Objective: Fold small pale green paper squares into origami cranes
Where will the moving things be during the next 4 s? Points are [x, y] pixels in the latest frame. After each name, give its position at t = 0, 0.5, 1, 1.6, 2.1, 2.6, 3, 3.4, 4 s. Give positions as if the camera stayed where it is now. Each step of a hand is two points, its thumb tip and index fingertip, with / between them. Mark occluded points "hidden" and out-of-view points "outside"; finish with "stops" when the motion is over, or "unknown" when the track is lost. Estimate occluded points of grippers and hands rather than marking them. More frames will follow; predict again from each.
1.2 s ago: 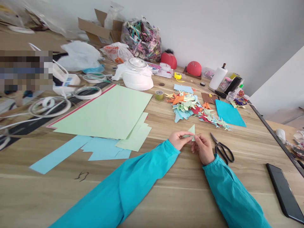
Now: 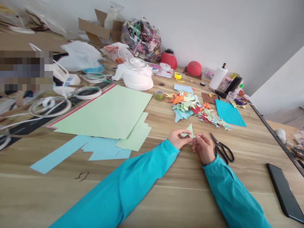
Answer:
left hand: [195, 140]/[192, 134] [192, 133]/[191, 132] stops
right hand: [197, 136]/[196, 137] [193, 140]/[192, 137] [193, 139]/[192, 139] [195, 137]/[195, 137] [194, 137]/[195, 137] [194, 139]/[197, 136] stops

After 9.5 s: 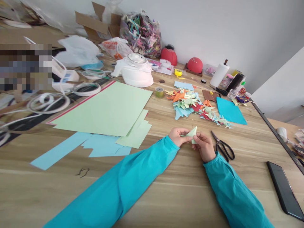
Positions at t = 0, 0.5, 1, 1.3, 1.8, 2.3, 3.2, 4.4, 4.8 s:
right hand: [194, 137]/[194, 140] [191, 138]/[190, 141] [189, 140]/[190, 144] [190, 139]/[189, 145] [192, 137]/[188, 144] [194, 135]/[191, 144] [195, 135]/[195, 133] [191, 137]/[193, 138] [192, 137]/[193, 139]

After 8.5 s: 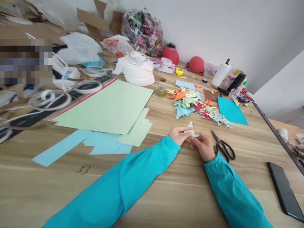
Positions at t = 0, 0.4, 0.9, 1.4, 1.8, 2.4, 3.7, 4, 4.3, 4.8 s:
pale green folded paper crane: [191, 130] [192, 131] [192, 131] [192, 131] [192, 131] [196, 129] [197, 134] stops
left hand: [193, 134]/[193, 128] [195, 135]/[193, 130] [193, 132]/[193, 129] [195, 135]/[193, 129] [194, 134]/[193, 128] [191, 127]/[193, 128] [195, 134]/[195, 129] [195, 134]/[195, 131] [196, 135]/[196, 131] [195, 138]/[197, 132]
right hand: [192, 137]/[192, 138] [192, 138]/[192, 139] [195, 135]/[193, 138] [198, 133]/[193, 139] [201, 131]/[195, 138] [199, 131]/[199, 135] [198, 132]/[196, 131] stops

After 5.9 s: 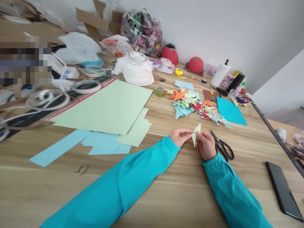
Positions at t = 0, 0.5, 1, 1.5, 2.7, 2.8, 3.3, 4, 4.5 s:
right hand: [197, 132]/[195, 135] [197, 133]/[196, 136] [196, 134]/[196, 134] [197, 134]/[197, 134] [196, 134]/[195, 136] [196, 134]/[194, 136] [195, 135]/[194, 135] [192, 138]/[193, 136] [193, 137]/[194, 136]

